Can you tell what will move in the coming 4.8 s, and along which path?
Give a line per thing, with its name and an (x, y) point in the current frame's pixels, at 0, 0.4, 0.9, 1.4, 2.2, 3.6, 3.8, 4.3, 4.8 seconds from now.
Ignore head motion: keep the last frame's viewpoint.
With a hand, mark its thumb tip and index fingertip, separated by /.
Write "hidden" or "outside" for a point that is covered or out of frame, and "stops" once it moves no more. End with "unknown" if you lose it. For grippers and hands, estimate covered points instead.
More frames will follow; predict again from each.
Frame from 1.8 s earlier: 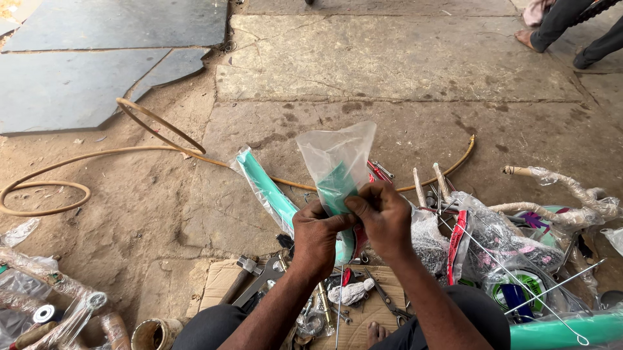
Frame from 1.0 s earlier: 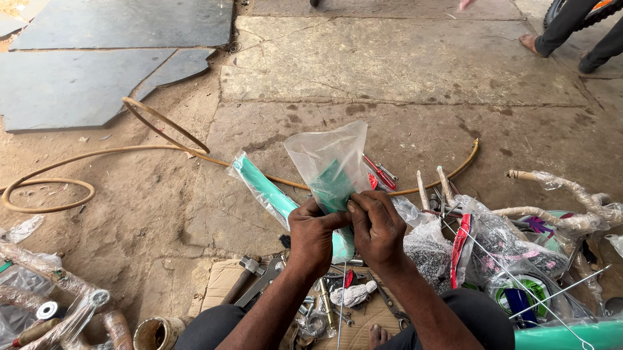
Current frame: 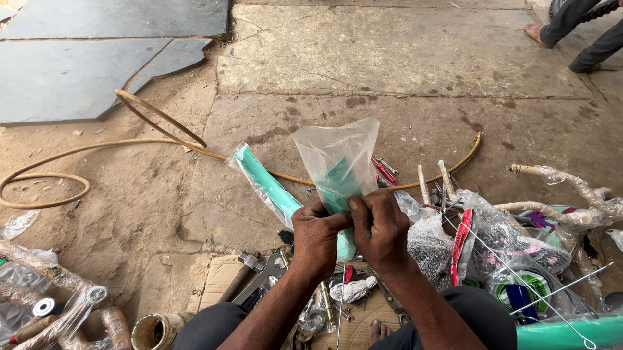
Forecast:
left hand: (354, 214)/(353, 204) (356, 216)/(356, 204) (352, 213)/(350, 200) (352, 210)/(350, 199) (331, 188)/(343, 189) (340, 198)/(345, 202) (334, 193)/(341, 195) stops

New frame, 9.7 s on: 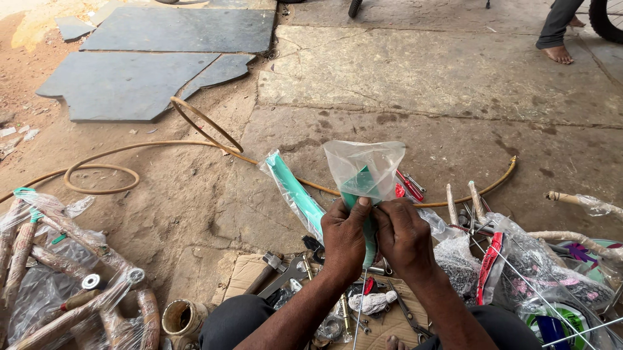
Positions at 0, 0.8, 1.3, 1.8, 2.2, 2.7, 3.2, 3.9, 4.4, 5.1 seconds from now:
left hand: (364, 199)/(371, 200) (376, 193)/(381, 205) (373, 197)/(379, 201) (369, 198)/(376, 202) (363, 199)/(371, 205) (364, 200)/(372, 205) (365, 198)/(374, 202) (363, 199)/(373, 201) (365, 198)/(377, 200) (356, 196)/(368, 194)
right hand: (377, 212)/(380, 207) (386, 201)/(393, 201) (384, 209)/(390, 199) (380, 209)/(387, 204) (379, 213)/(386, 206) (377, 213)/(382, 210) (380, 209)/(388, 208) (381, 207)/(387, 206) (380, 207)/(386, 206) (376, 202)/(384, 208)

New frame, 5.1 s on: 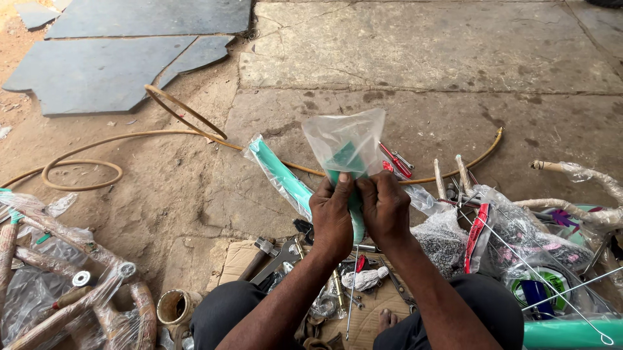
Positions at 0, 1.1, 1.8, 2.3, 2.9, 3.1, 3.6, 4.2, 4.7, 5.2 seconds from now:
teal mudguard in clear plastic sleeve with red label: (347, 175) (349, 176) (325, 180) (326, 172) (305, 161) (307, 164) (320, 162) (308, 156) (308, 158) (332, 161)
U-shaped wire mudguard stay: (352, 285) (352, 285) (352, 285) (352, 285) (352, 285) (352, 285) (352, 271) (361, 272) (345, 217) (343, 200)
left hand: (342, 175)/(355, 173) (344, 178)/(356, 182) (325, 174)/(329, 168) (333, 182)/(329, 173) (301, 164)/(306, 156) (299, 168)/(309, 161) (311, 166)/(320, 158) (301, 153)/(310, 144) (314, 179)/(311, 153) (330, 188)/(334, 162)
right hand: (363, 180)/(372, 185) (360, 193)/(369, 185) (350, 198)/(354, 189) (344, 191)/(348, 188) (349, 238)/(359, 241) (344, 247)/(362, 244) (338, 243)/(339, 237) (357, 271)/(354, 271) (340, 201)/(337, 211) (332, 173)/(349, 161)

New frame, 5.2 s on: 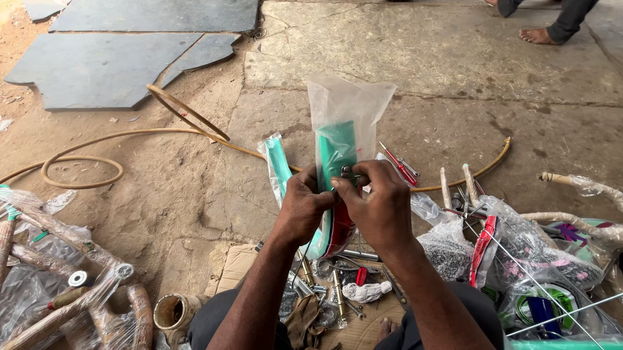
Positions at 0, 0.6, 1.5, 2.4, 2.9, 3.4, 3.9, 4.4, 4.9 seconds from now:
teal mudguard in clear plastic sleeve with red label: (338, 169) (338, 170) (329, 167) (320, 170) (323, 170) (328, 171) (333, 173) (334, 167) (328, 171)
left hand: (335, 197)/(340, 170) (337, 198)/(341, 172) (333, 176)/(333, 165) (323, 178)/(325, 164) (325, 182)/(328, 171) (331, 184)/(332, 174) (339, 188)/(339, 177) (342, 188)/(340, 175) (337, 188)/(336, 178)
right hand: (338, 182)/(356, 170) (348, 178)/(351, 160) (343, 175)/(348, 166) (387, 169)/(385, 156) (369, 176)/(362, 174) (350, 187)/(349, 179) (355, 186)/(352, 178) (352, 184)/(352, 180) (348, 185)/(350, 178)

